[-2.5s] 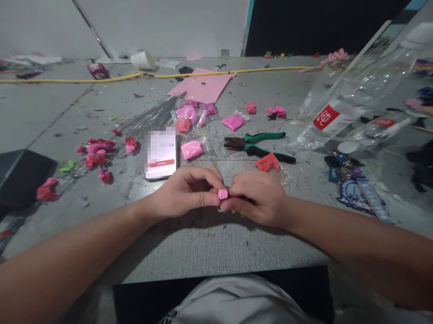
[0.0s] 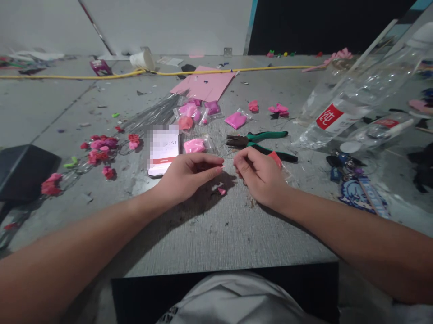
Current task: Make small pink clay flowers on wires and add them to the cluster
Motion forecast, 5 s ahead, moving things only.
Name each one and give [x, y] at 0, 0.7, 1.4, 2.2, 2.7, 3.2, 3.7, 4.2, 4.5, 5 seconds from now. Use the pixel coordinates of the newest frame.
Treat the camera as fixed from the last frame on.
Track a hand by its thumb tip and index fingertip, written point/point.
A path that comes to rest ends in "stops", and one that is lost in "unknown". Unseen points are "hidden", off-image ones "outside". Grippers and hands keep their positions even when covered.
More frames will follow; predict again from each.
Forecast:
left hand: [226, 170]/[224, 164] [222, 168]/[221, 163] [221, 177]/[218, 176] [217, 175]/[223, 177] [214, 172]/[216, 170] [218, 165]/[219, 168] [226, 181]/[226, 191] [222, 182]/[225, 189] [221, 188]/[218, 195] [223, 194]/[218, 199]
right hand: [233, 158]/[235, 168] [229, 165]/[229, 170] [230, 162]/[225, 164] [224, 172]/[221, 170] [225, 170]/[226, 171] [223, 176]/[224, 177] [222, 183]/[223, 184] [225, 183]/[220, 183] [222, 190]/[223, 189] [219, 198]/[223, 180]

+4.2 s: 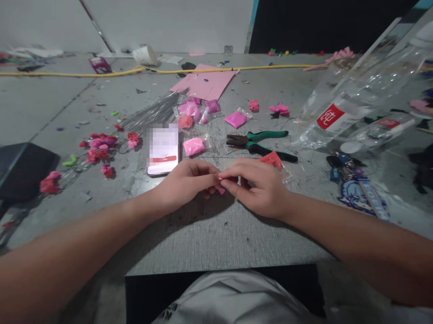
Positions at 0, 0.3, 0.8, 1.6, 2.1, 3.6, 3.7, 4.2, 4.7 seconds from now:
small pink clay rose: [221, 190] [221, 190] [222, 191] [223, 192] [218, 179] [225, 199] [224, 200] [222, 193] [220, 193]
tiny pink clay petal: [220, 178] [220, 183] [222, 186] [229, 179] [236, 180] hidden hidden hidden hidden
left hand: [221, 181]/[224, 188] [220, 188]/[217, 194] [222, 193]/[217, 198] [220, 194]/[225, 193] [222, 188]/[219, 182] [225, 209]/[230, 203] [225, 209]/[230, 206] [222, 192]/[228, 194] [212, 174]/[218, 167]
right hand: [224, 183]/[219, 182] [221, 189]/[222, 189] [218, 198]/[223, 179] [225, 185]/[232, 185] [231, 186]/[238, 191] [224, 210]/[235, 210] [223, 214]/[235, 210] [245, 156]/[244, 178] [235, 160]/[239, 174]

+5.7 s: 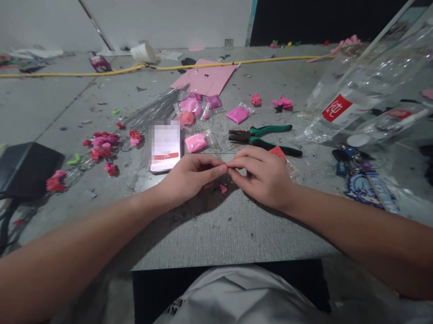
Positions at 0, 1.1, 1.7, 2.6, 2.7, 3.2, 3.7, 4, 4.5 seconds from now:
tiny pink clay petal: hidden hidden hidden [225, 174] [225, 174] [225, 177] [225, 177] [235, 154] [237, 151]
left hand: [229, 169]/[228, 175] [216, 170]/[220, 171] [218, 173]/[219, 173] [229, 178]/[225, 185] [228, 176]/[225, 183] [229, 181]/[224, 187] [228, 181]/[226, 186] [223, 173]/[225, 174] [224, 187]/[231, 188]
right hand: [231, 169]/[226, 170] [227, 164]/[234, 165] [225, 166]/[231, 168] [227, 180]/[224, 178] [228, 179]/[223, 177] [227, 181]/[222, 179] [222, 181]/[218, 167] [233, 155]/[231, 160] [238, 149]/[235, 164]

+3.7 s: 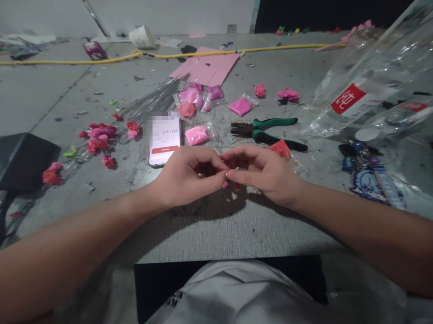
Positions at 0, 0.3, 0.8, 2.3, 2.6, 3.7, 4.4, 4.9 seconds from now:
small pink clay rose: [225, 184] [225, 184] [228, 182] [233, 178] [234, 176] [231, 174] [228, 186] [227, 187]
tiny pink clay petal: [227, 171] [238, 147] [240, 143] [239, 177] hidden hidden hidden hidden
left hand: [230, 176]/[227, 180] [225, 167]/[227, 168] [226, 181]/[233, 183] [237, 184]/[236, 179] [235, 183]/[238, 178] [235, 184]/[238, 179] [225, 190]/[232, 186] [216, 167]/[222, 162]
right hand: [224, 175]/[220, 161] [236, 148]/[233, 153] [241, 141]/[237, 158] [235, 181]/[238, 197] [236, 180]/[239, 197] [234, 183]/[240, 194] [242, 160]/[245, 174] [241, 156]/[241, 159]

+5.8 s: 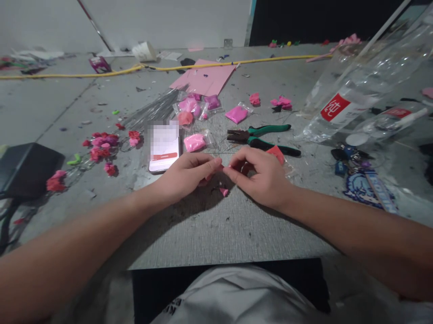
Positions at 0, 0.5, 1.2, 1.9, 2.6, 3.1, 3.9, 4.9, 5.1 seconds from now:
tiny pink clay petal: hidden [222, 172] [220, 175] hidden hidden hidden [223, 178] [225, 183] [240, 167]
left hand: [224, 160]/[216, 178] [228, 173]/[217, 189] [227, 178]/[223, 193] [227, 175]/[222, 189] [225, 171]/[222, 185] [225, 170]/[222, 183] [226, 178]/[224, 192] [229, 185]/[220, 197] [226, 186]/[225, 190]
right hand: [226, 169]/[231, 172] [224, 177]/[219, 174] [224, 180]/[218, 179] [226, 165]/[220, 161] [222, 167]/[230, 170] [224, 166]/[232, 170] [223, 183]/[217, 179] [224, 184]/[222, 180] [235, 166]/[228, 171]

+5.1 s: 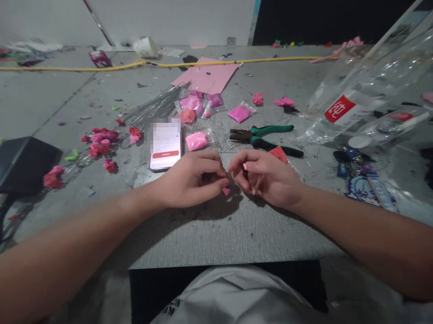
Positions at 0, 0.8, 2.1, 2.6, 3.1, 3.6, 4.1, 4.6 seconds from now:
small pink clay rose: [226, 192] [225, 178] [233, 187] [232, 184] [233, 183] [230, 179] [229, 169] [232, 171]
tiny pink clay petal: [245, 167] [263, 156] [240, 187] hidden hidden hidden hidden hidden
left hand: [229, 186]/[228, 190] [230, 182]/[234, 180] [238, 195]/[237, 186] [237, 195]/[241, 182] [234, 189]/[248, 178] [234, 187]/[249, 175] [230, 175]/[242, 160] [231, 177]/[239, 176]
right hand: [240, 165]/[232, 171] [262, 153]/[239, 180] [235, 190]/[235, 204] [233, 192]/[235, 203] [233, 195]/[232, 202] [233, 196]/[237, 192] [232, 184]/[229, 174] [231, 182]/[235, 179]

